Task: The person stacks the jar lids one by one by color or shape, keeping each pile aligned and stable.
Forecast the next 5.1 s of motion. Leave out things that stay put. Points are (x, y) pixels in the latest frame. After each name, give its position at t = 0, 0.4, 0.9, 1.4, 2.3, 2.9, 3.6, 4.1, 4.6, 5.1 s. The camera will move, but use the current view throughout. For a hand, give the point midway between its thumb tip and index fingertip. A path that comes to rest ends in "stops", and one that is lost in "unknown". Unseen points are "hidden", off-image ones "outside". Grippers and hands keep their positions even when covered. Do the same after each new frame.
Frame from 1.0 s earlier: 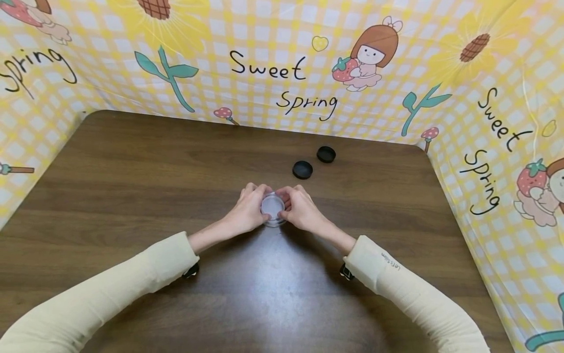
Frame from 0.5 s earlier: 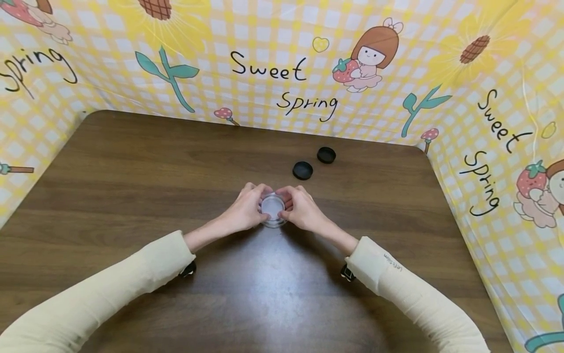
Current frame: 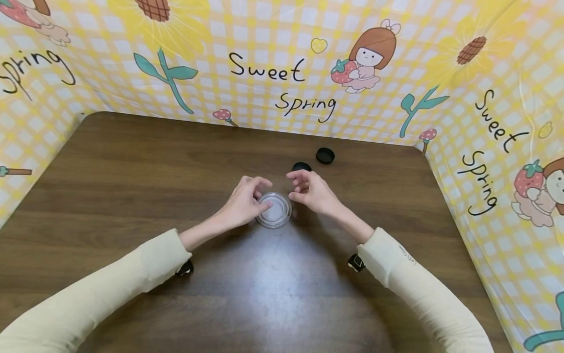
black jar lid: (301, 169) (301, 169) (301, 169) (301, 171) (301, 170) (300, 170) (291, 170) (283, 170) (278, 168) (277, 168)
left hand: (263, 195) (264, 183) (279, 174) (286, 167) (291, 170) (289, 170) (279, 170) (271, 170) (266, 169) (265, 167)
right hand: (280, 187) (293, 180) (298, 172) (298, 172) (296, 171) (296, 171) (287, 170) (277, 170) (273, 169) (272, 168)

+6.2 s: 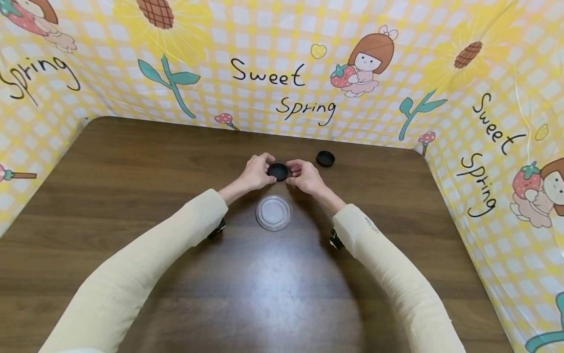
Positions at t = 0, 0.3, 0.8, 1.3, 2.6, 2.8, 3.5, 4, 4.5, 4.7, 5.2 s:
left hand: (266, 169) (263, 166) (271, 155) (283, 154) (315, 156) (315, 156) (316, 156) (317, 157) (315, 158) (312, 159) (305, 160)
right hand: (277, 172) (281, 172) (300, 167) (313, 164) (321, 158) (321, 158) (321, 159) (321, 159) (320, 160) (318, 161) (311, 161)

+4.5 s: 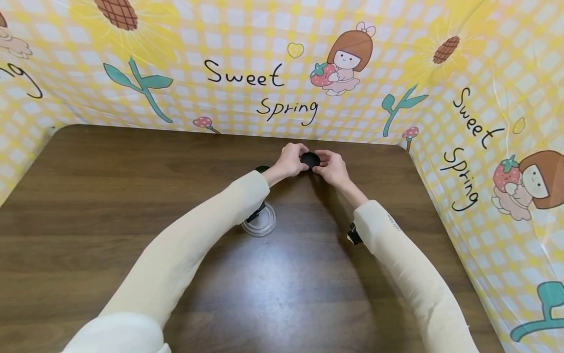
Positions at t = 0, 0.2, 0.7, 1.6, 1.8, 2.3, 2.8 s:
black jar lid: (310, 160) (307, 162) (300, 162) (282, 165) (275, 167) (265, 170) (263, 171)
left hand: (299, 159) (296, 160) (289, 161) (271, 164) (265, 166) (254, 169) (253, 171)
right hand: (304, 161) (302, 162) (295, 163) (277, 165) (271, 166) (260, 170) (259, 171)

